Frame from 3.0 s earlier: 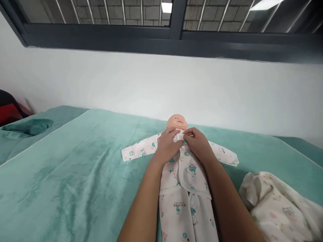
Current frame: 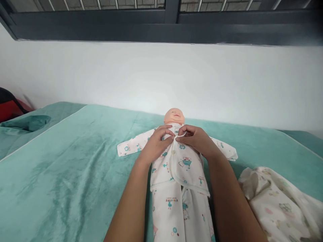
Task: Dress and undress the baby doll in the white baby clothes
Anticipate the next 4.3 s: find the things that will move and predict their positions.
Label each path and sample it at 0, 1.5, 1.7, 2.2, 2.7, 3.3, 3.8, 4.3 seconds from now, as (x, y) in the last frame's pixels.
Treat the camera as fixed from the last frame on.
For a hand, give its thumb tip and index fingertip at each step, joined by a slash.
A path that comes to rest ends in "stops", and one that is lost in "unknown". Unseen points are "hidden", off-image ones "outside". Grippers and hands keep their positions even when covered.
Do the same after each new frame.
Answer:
white baby shirt with teal print: (179, 161) (179, 163) (179, 163) (179, 162) (179, 161) (181, 160) (190, 156) (199, 151)
left hand: (173, 137)/(175, 139) (176, 152)/(177, 150) (177, 156)/(177, 154) (178, 152)/(176, 152) (177, 149)/(174, 151) (172, 137)/(167, 139) (149, 138)/(151, 131) (134, 141)/(140, 133)
right hand: (177, 139)/(180, 137) (175, 149)/(177, 148) (178, 151)/(179, 154) (174, 145)/(179, 146) (172, 143)/(180, 146) (176, 128)/(179, 134) (189, 130)/(189, 122) (206, 130)/(209, 125)

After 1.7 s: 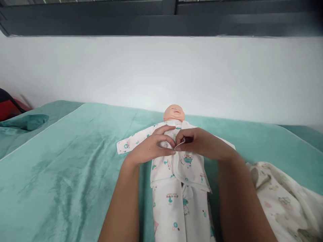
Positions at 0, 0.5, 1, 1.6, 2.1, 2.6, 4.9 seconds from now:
white baby shirt with teal print: (179, 160) (179, 158) (179, 158) (180, 156) (188, 153) (198, 148) (208, 153)
left hand: (177, 153)/(176, 151) (177, 148)/(176, 148) (177, 145)/(173, 148) (172, 133)/(166, 136) (148, 135)/(150, 129) (133, 138)/(140, 130) (148, 130)/(152, 128)
right hand: (177, 148)/(179, 150) (173, 142)/(178, 143) (171, 140)/(179, 143) (175, 125)/(178, 131) (189, 126)/(189, 119) (206, 126)/(209, 121) (224, 140)/(220, 134)

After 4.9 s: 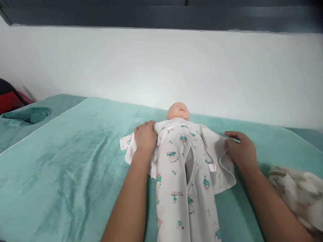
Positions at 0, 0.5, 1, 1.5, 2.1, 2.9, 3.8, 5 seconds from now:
baby doll: (181, 156) (181, 156) (181, 156) (178, 154) (191, 151) (191, 152) (189, 152) (187, 150)
white baby shirt with teal print: (212, 153) (209, 155) (210, 154) (197, 140) (157, 154) (156, 155) (154, 156) (141, 154)
left hand: (151, 127)/(156, 125) (154, 126)/(156, 124) (153, 126)/(156, 124) (151, 130)/(155, 128) (144, 130)/(149, 125) (142, 133)/(148, 127) (142, 119)/(145, 125) (170, 123)/(173, 120)
right hand: (228, 140)/(225, 134) (206, 140)/(200, 128) (212, 134)/(208, 124) (160, 134)/(159, 134) (181, 123)/(176, 117) (181, 123)/(177, 115) (177, 123)/(173, 117) (210, 130)/(208, 124)

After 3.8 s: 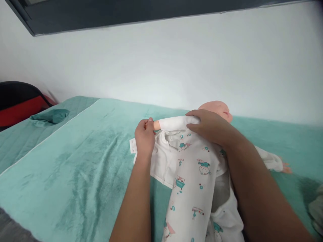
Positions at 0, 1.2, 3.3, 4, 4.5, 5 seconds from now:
baby doll: (207, 160) (203, 156) (192, 147) (194, 151) stops
white baby shirt with teal print: (165, 160) (151, 156) (251, 181) stops
white baby pants with teal print: (201, 192) (201, 192) (201, 192) (193, 178) (198, 191) (202, 217)
left hand: (151, 119)/(155, 126) (183, 125)/(186, 121) (208, 123)/(206, 116) (186, 118)/(184, 126) (187, 123)/(182, 137) (190, 170)/(176, 159)
right hand: (191, 124)/(186, 117) (230, 132)/(228, 125) (264, 118)/(268, 113) (198, 135)/(205, 135) (211, 129)/(221, 139) (212, 163)/(210, 149)

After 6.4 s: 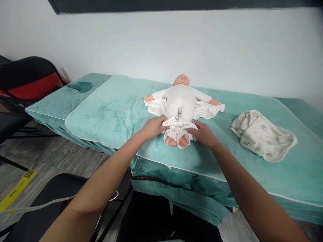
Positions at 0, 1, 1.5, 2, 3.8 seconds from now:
baby doll: (181, 102) (181, 102) (181, 102) (181, 102) (146, 93)
white baby pants with teal print: (178, 131) (177, 160) (179, 142) (168, 136) (157, 134)
left hand: (169, 128)/(166, 126) (162, 180)/(176, 156) (175, 119)/(162, 119) (159, 154)/(158, 141) unknown
right hand: (186, 129)/(190, 130) (201, 182)/(186, 158) (216, 125)/(224, 113) (158, 94)/(161, 86) (151, 75)/(153, 79)

